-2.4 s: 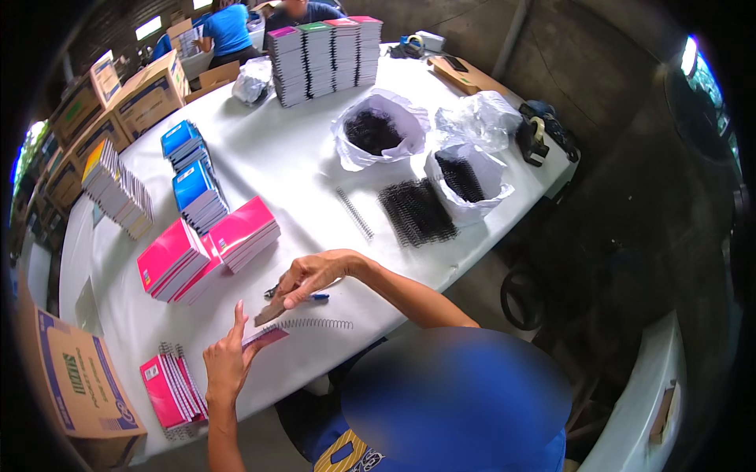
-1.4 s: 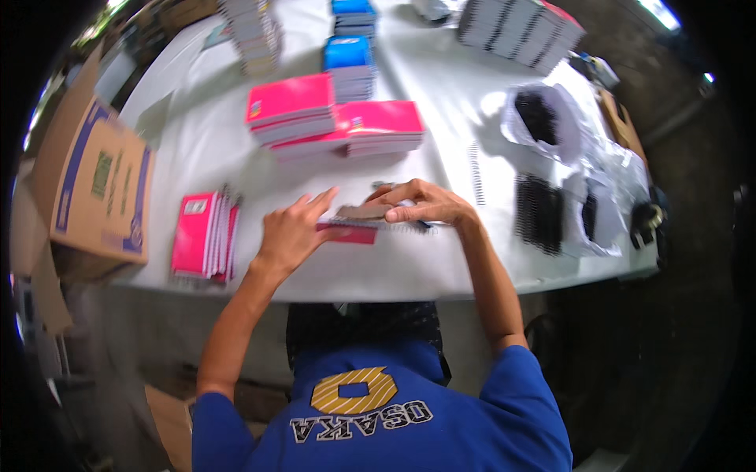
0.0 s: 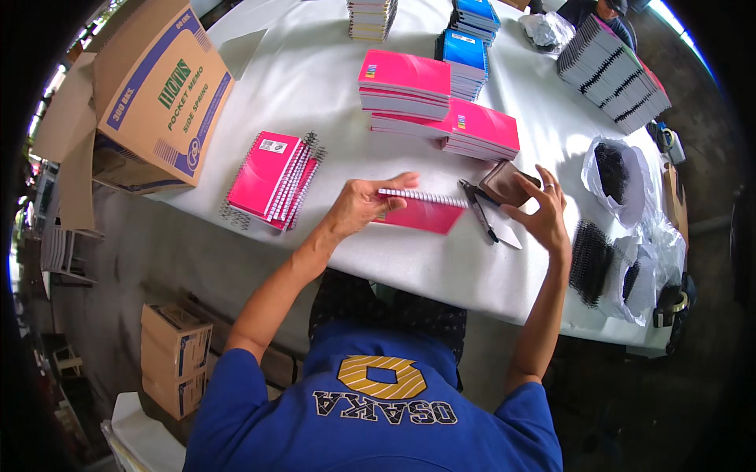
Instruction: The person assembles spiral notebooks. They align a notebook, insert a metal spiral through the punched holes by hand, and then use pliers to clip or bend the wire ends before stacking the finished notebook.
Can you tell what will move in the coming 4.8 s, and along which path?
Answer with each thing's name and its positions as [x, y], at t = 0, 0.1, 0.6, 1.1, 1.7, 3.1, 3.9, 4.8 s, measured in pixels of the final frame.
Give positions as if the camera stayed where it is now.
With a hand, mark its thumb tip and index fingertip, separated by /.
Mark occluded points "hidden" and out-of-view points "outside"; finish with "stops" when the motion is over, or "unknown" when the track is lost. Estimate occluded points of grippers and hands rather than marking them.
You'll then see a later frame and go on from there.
pink pocket notebook: [419, 212] [405, 176] [411, 183] [413, 182] [410, 180] [266, 170] stops
pink pocket notebook: [484, 125] [484, 125] [484, 125] [484, 125] [484, 125] [502, 123] [397, 214] [408, 214]
blue-handled pliers: [482, 206] [482, 206] [482, 206] [454, 209] [422, 225] [473, 227] stops
black wire spiral: [423, 197] [408, 174] [417, 187] [420, 185] [418, 178] hidden hidden hidden
black wire spiral: [543, 203] [543, 203] [543, 203] [543, 203] [543, 203] [543, 203] [543, 203] [523, 215]
left hand: [405, 206]/[412, 177] [399, 191]/[396, 153] [412, 210]/[413, 173] [412, 209]/[410, 172] [410, 202]/[406, 168] [399, 195]/[399, 133] [373, 205]/[360, 160] [434, 222]/[451, 186]
right hand: [511, 204]/[520, 176] [501, 203]/[510, 189] [490, 219]/[508, 205] [458, 231]/[462, 212] [424, 241]/[427, 204] [525, 139]/[524, 141] [417, 226]/[422, 214] [501, 206]/[496, 191]

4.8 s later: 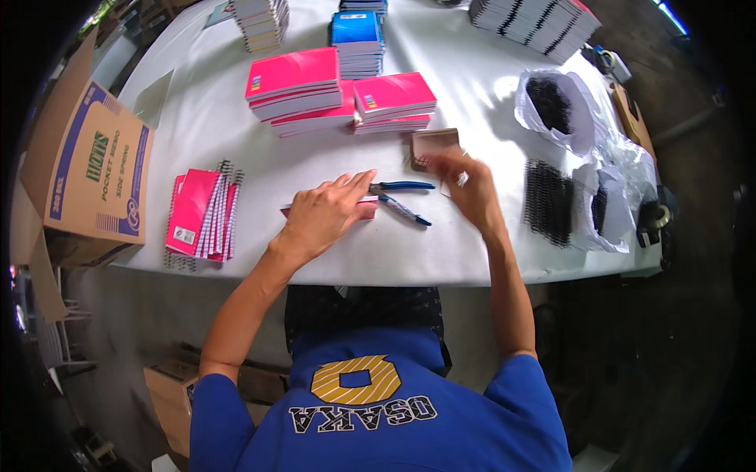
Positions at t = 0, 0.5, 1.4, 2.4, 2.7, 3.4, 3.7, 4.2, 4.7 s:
pink pocket notebook: [333, 209] [331, 208] [336, 219] [340, 206] [336, 208] [342, 207] [343, 205] [346, 205] [309, 168]
brown rubber pad: [436, 147] [436, 147] [429, 150] [392, 188] [371, 191] [364, 180] [357, 182] [359, 176] [445, 152]
blue-handled pliers: [399, 197] [399, 197] [399, 197] [399, 197] [399, 197] [399, 197] [399, 197] [399, 197] [387, 181]
black wire spiral: [461, 175] [409, 195] [412, 237] [412, 209] [388, 209] [377, 199] [363, 199] [358, 196] [326, 169]
left hand: [366, 209]/[372, 167] [372, 207]/[377, 165] [379, 247]/[390, 212] [351, 216]/[348, 165] [345, 211]/[338, 162] [346, 208]/[299, 138] [340, 202]/[298, 141] [340, 203]/[308, 147] [324, 193]/[312, 156]
right hand: [434, 172]/[423, 158] [403, 199]/[395, 187] [416, 173]/[424, 144] [432, 202]/[385, 182] [417, 202]/[378, 183] [392, 192]/[364, 179] [407, 175]/[363, 171] [380, 189]/[359, 172] [387, 204]/[380, 177]

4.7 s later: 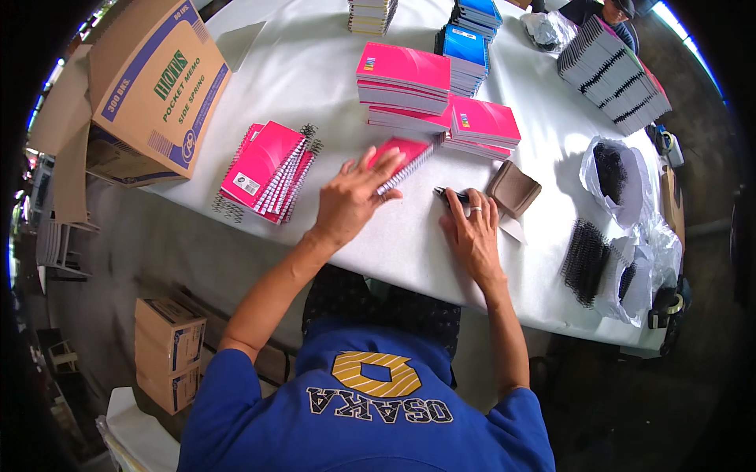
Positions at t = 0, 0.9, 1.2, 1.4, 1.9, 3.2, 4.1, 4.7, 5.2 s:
pink pocket notebook: [396, 163] [403, 173] [401, 172] [349, 169] [260, 163] [255, 167] stops
pink pocket notebook: [486, 120] [486, 120] [486, 120] [486, 120] [486, 120] [425, 219] [387, 220] stops
blue-handled pliers: [456, 198] [411, 236] [444, 204] [454, 208] stops
black wire spiral: [408, 169] [416, 178] [404, 176] [340, 164] hidden hidden hidden hidden hidden
left hand: [398, 191]/[399, 152] [403, 197]/[399, 164] [392, 192]/[397, 157] [288, 181]/[329, 138] [250, 138]/[256, 123] [431, 228]/[450, 168] [420, 236]/[435, 209] [423, 235]/[437, 200] [424, 232]/[440, 199]
right hand: [447, 219]/[450, 193] [409, 227]/[401, 221] [436, 216]/[439, 183] [377, 195]/[380, 142] [314, 157]/[316, 151] [429, 231]/[439, 227] [605, 243]/[609, 237] [575, 236]/[575, 235] [569, 235]/[571, 230]

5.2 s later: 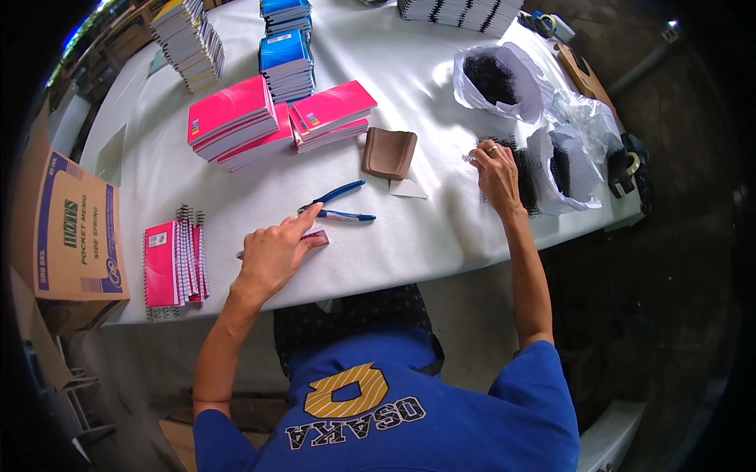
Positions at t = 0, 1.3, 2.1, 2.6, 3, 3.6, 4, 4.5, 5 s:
brown rubber pad: [389, 153] [389, 153] [389, 153] [389, 153] [389, 153] [328, 211] [316, 209] [307, 206] [289, 212]
black wire spiral: [475, 162] [425, 215] [359, 213] [359, 216] [357, 232] [356, 233] [344, 227] [323, 216] [308, 220]
left hand: [319, 241]/[318, 203] [328, 241]/[321, 201] [330, 239]/[320, 200] [331, 241]/[335, 198] [328, 253]/[326, 221] [299, 243]/[299, 196] [298, 239]/[294, 193] [297, 233]/[278, 180] [289, 230]/[246, 183]
right hand: [475, 160]/[473, 155] [446, 225]/[450, 208] [360, 219]/[344, 209] [352, 226]/[349, 213] [347, 238]/[343, 225] [354, 204]/[335, 205] [347, 197]/[323, 199] [331, 197]/[313, 200] [318, 200]/[310, 200]

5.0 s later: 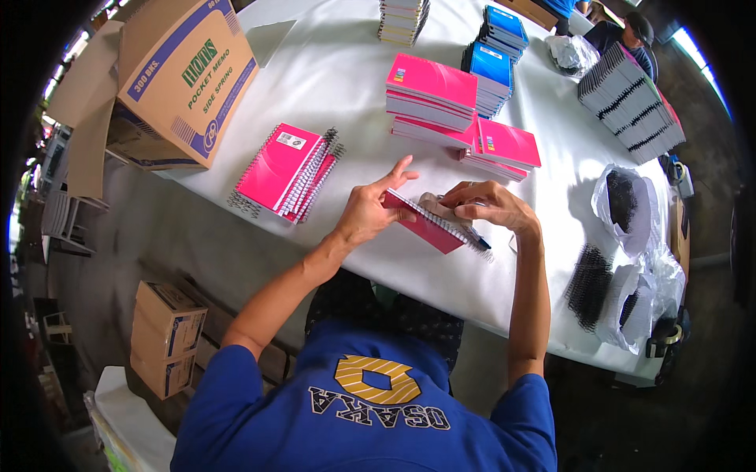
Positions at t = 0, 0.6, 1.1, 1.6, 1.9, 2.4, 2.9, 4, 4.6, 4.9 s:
pink pocket notebook: [423, 222] [422, 224] [408, 183] [416, 180] [397, 171] [282, 158] [273, 161] stops
pink pocket notebook: [508, 143] [508, 143] [508, 143] [508, 143] [508, 143] [508, 143] [504, 164] [418, 225] stops
brown rubber pad: [446, 210] [446, 204] [543, 225] stops
blue-handled pliers: [472, 234] [472, 234] [464, 208] [422, 227] [449, 220] [478, 234] stops
black wire spiral: [441, 222] [435, 221] [423, 195] [430, 183] [405, 175] hidden hidden hidden hidden hidden
left hand: [415, 218]/[406, 153] [414, 217]/[406, 157] [412, 208]/[414, 172] [411, 206]/[414, 171] [381, 193]/[388, 154] [290, 217]/[290, 168] [424, 207]/[427, 138] [447, 240]/[463, 208] stops
right hand: [464, 213]/[450, 206] [468, 209]/[452, 199] [462, 225]/[465, 198] [424, 244]/[426, 218] [453, 228]/[444, 214] [530, 151]/[545, 153] [528, 180]/[535, 184] [612, 264]/[616, 267] [608, 263]/[609, 269] [622, 267]/[624, 266]

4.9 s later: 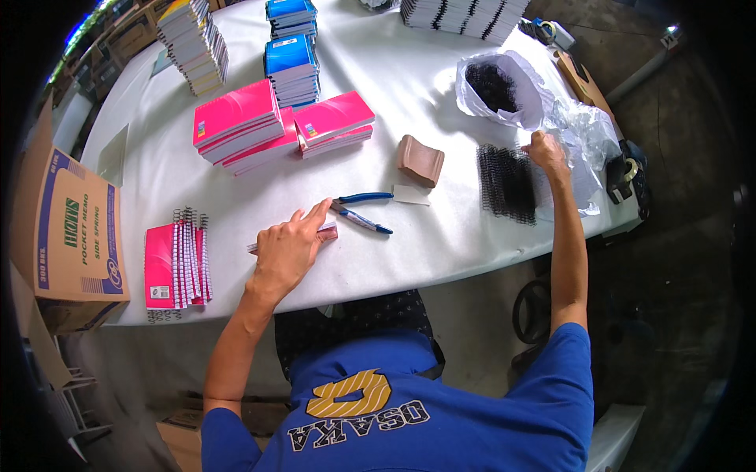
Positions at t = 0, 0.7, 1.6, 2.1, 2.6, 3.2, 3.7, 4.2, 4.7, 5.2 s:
pink pocket notebook: [295, 240] [293, 240] [294, 241] [293, 242] [294, 241] [295, 234] [295, 234] [291, 234] [291, 241] [292, 259]
black wire spiral: hidden hidden [466, 185] [459, 184] [459, 184] [375, 208] [364, 200] [355, 209] [368, 233] [375, 247]
left hand: [332, 235]/[326, 198] [333, 236]/[327, 198] [332, 238]/[328, 201] [332, 237]/[327, 200] [333, 236]/[328, 198] [332, 230]/[327, 194] [325, 231]/[329, 192] [334, 233]/[341, 193] [331, 249]/[341, 226] [318, 259]/[330, 225]
right hand: [532, 144]/[533, 141] [528, 155]/[527, 153] [474, 175]/[471, 171] [484, 173]/[487, 165] [474, 170]/[480, 157] [367, 215]/[354, 205] [358, 212]/[346, 199] [354, 217]/[355, 205] [365, 226]/[358, 209] [430, 192]/[411, 150]

